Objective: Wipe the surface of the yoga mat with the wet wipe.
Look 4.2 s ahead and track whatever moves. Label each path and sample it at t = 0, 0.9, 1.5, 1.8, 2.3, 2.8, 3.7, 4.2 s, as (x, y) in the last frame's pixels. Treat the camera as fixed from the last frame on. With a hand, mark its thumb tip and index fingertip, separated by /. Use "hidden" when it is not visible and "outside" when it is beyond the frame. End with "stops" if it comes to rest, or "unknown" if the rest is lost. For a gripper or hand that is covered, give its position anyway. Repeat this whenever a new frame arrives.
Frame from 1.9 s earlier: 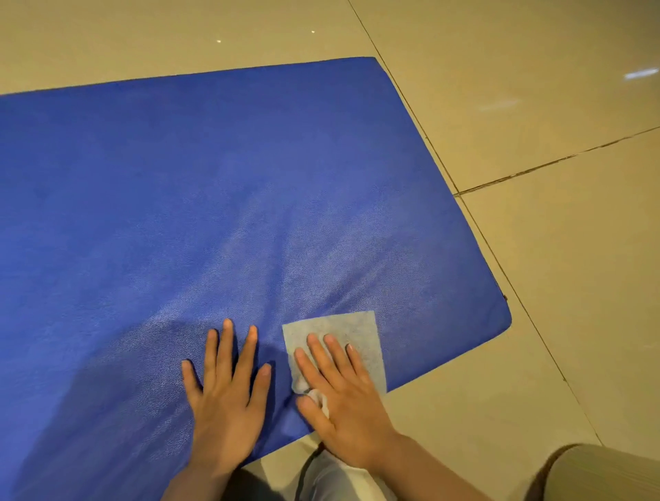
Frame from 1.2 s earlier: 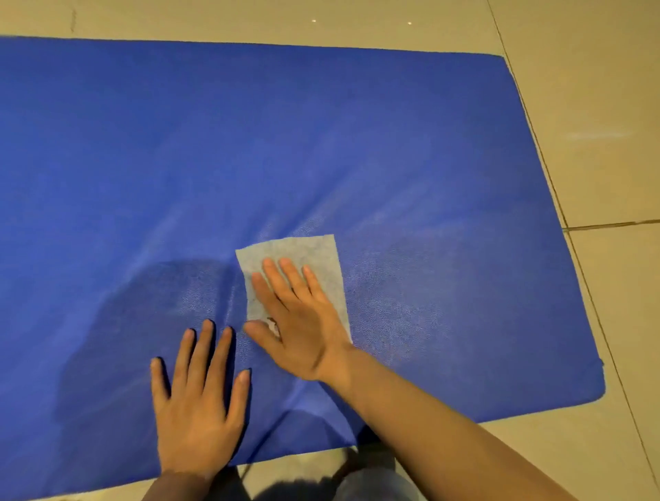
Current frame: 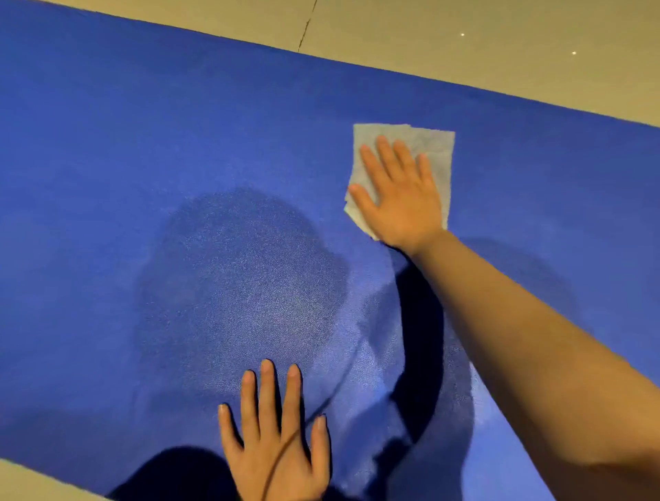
white wet wipe: (400, 180) (634, 389) (406, 252) (593, 316) (443, 311) (354, 312) (353, 384) outside
left hand: (313, 410)/(289, 359) (311, 412)/(287, 365) (307, 410)/(283, 366) (311, 410)/(287, 366) (257, 448)/(269, 388) (172, 424)/(182, 415) (182, 457)/(194, 408) outside/(222, 461)
right hand: (354, 190)/(365, 157) (549, 352)/(602, 329) (347, 282)/(372, 225) (544, 292)/(581, 273) (395, 311)/(413, 272) (310, 320)/(334, 274) (301, 399)/(328, 350) (540, 495)/(577, 457)

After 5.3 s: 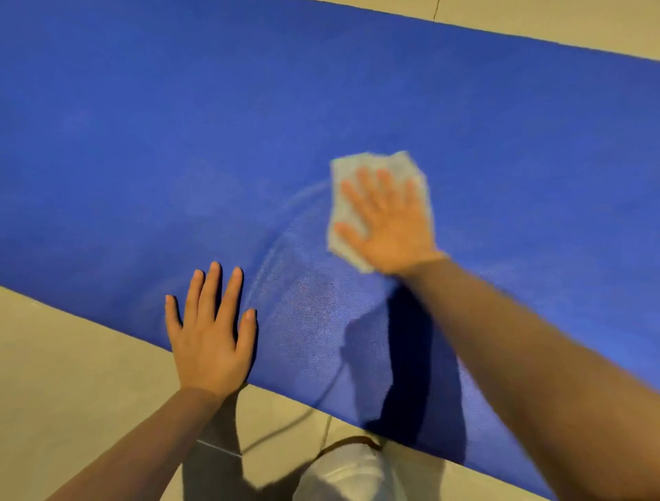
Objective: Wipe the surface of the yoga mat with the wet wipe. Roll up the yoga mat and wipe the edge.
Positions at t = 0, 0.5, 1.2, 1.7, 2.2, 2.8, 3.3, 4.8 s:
blue yoga mat: (371, 196) (371, 196) (371, 196) (371, 196) (371, 196) (371, 196) (477, 164) outside
white wet wipe: (379, 209) (329, 268) (402, 370) outside outside outside hidden hidden
left hand: (245, 304)/(231, 271) (249, 310)/(236, 276) (381, 355)/(384, 341) (485, 446)/(493, 406) (566, 475)/(545, 423) (511, 463)/(555, 432) outside unknown
right hand: (345, 221)/(348, 189) (299, 283)/(308, 258) (366, 395)/(372, 349) outside outside outside unknown

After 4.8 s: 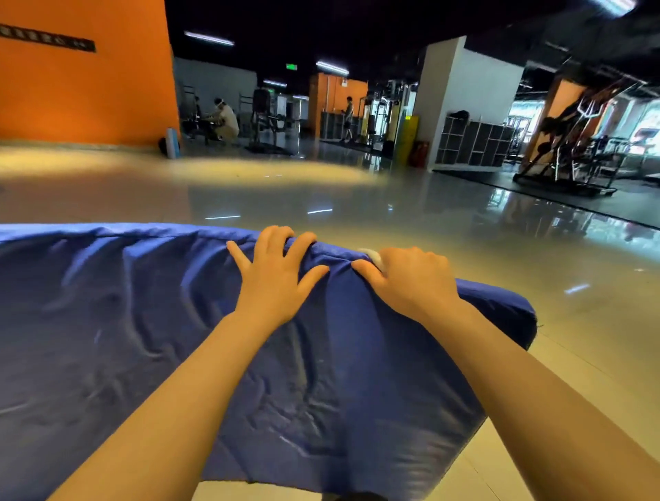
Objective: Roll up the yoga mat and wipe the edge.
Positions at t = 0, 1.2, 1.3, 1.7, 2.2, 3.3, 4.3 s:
blue yoga mat: (196, 356) (273, 352) (281, 351) (322, 366) (337, 374) (310, 398) (320, 396)
white wet wipe: (375, 259) (516, 288) (536, 296) (551, 307) (557, 347) (527, 361) (551, 377)
left hand: (324, 266)/(310, 242) (414, 300)/(385, 271) (414, 300)/(384, 274) (484, 304)/(446, 293) (467, 311)/(437, 295) (446, 358)/(466, 325) (435, 342)/(459, 317)
right hand: (359, 255)/(366, 256) (531, 287)/(490, 292) (556, 297)/(501, 293) (570, 313)/(532, 298) (568, 349)/(525, 346) (552, 355)/(538, 355) (549, 372)/(559, 352)

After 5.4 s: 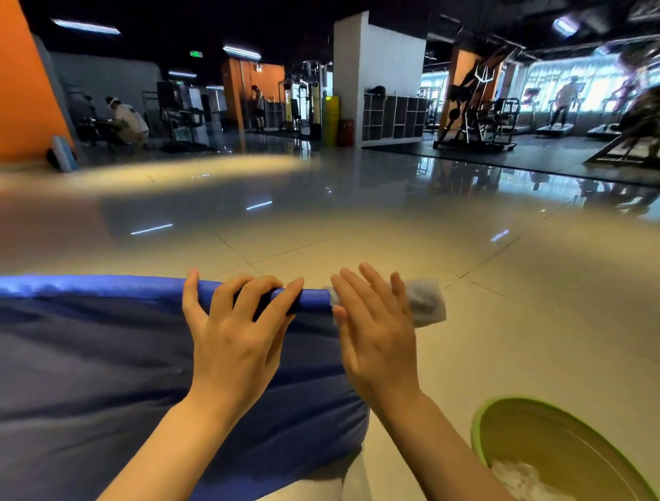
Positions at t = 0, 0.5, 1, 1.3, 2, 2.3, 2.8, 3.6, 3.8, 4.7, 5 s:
blue yoga mat: (134, 393) (120, 386) (83, 395) (71, 401) (51, 425) (21, 447) (9, 443) outside outside outside (98, 370)
white wet wipe: (397, 303) (370, 287) (387, 276) (342, 274) (379, 266) (251, 283) (329, 263) (285, 271) (244, 273) (291, 198) (325, 236)
left hand: (280, 299)/(287, 272) (281, 281)/(285, 267) (209, 278)/(221, 254) (211, 276)/(213, 259) (170, 289)/(170, 262) (126, 313)/(140, 274) (134, 291)/(160, 277) (135, 287)/(155, 278) (107, 305)/(135, 277) outside (113, 247)/(134, 233)
right hand: (343, 298)/(338, 271) (320, 281)/(318, 257) (354, 282)/(355, 251) (314, 293)/(317, 249) (362, 274)/(367, 239) (218, 299)/(204, 256) (303, 273)/(299, 243) (260, 279)/(242, 244) (212, 280)/(186, 247) (265, 182)/(252, 170) (306, 219)/(301, 216)

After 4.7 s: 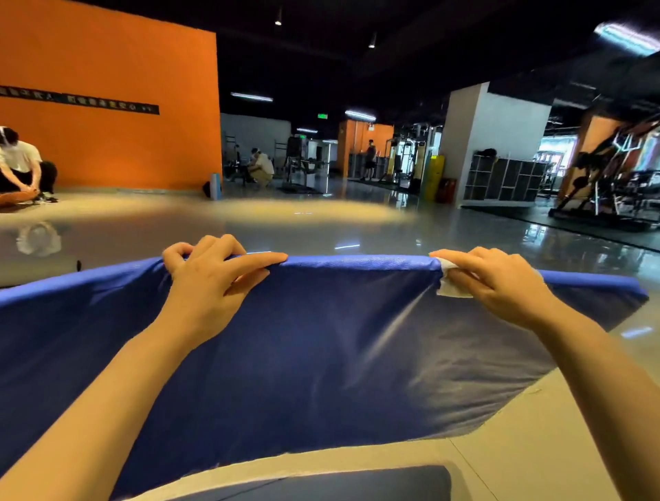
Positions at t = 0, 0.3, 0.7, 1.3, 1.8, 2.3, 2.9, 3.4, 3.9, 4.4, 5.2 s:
blue yoga mat: (247, 362) (289, 371) (287, 368) (295, 377) (282, 387) (270, 390) (243, 390) (253, 391) (239, 392) (234, 396) (211, 412)
white wet wipe: (459, 279) (466, 308) (400, 298) (414, 308) (465, 307) (376, 306) (297, 315) (363, 295) (389, 297) (275, 311) (278, 314)
left hand: (260, 264)/(283, 254) (315, 287)/(323, 277) (317, 317)/(317, 277) (309, 318)/(306, 289) (306, 315)/(302, 294) (253, 320)/(251, 287) (221, 329)/(224, 299) (224, 329)/(227, 303) (217, 328)/(222, 306) (207, 334)/(214, 305) (124, 353)/(125, 321)
right hand: (445, 266)/(425, 251) (453, 291)/(442, 286) (375, 291)/(371, 273) (383, 308)/(381, 286) (438, 311)/(443, 291) (352, 315)/(350, 286) (270, 322)/(263, 292) (344, 303)/(343, 282) (379, 306)/(383, 282) (247, 315)/(245, 293) (250, 319)/(243, 293)

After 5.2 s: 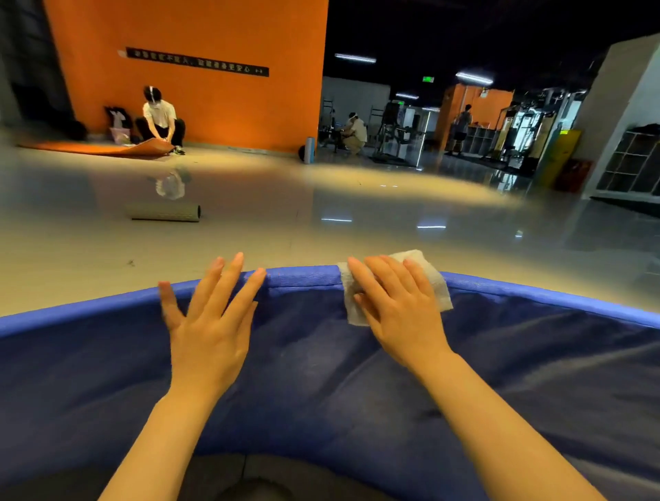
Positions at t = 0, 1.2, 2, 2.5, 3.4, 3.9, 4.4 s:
blue yoga mat: (320, 372) (366, 359) (371, 363) (375, 360) (376, 356) (377, 355) (370, 357)
white wet wipe: (394, 287) (429, 289) (446, 298) (438, 286) (447, 290) (506, 285) (580, 295)
left hand: (249, 296)/(252, 265) (345, 294)/(338, 252) (335, 297)/(337, 262) (333, 300)/(333, 263) (325, 294)/(330, 264) (325, 287)/(330, 263) (320, 290)/(329, 264)
right hand: (364, 287)/(360, 258) (400, 283)/(395, 258) (418, 295)/(416, 264) (393, 294)/(396, 257) (433, 279)/(427, 257) (492, 274)/(486, 265) (567, 287)/(564, 274)

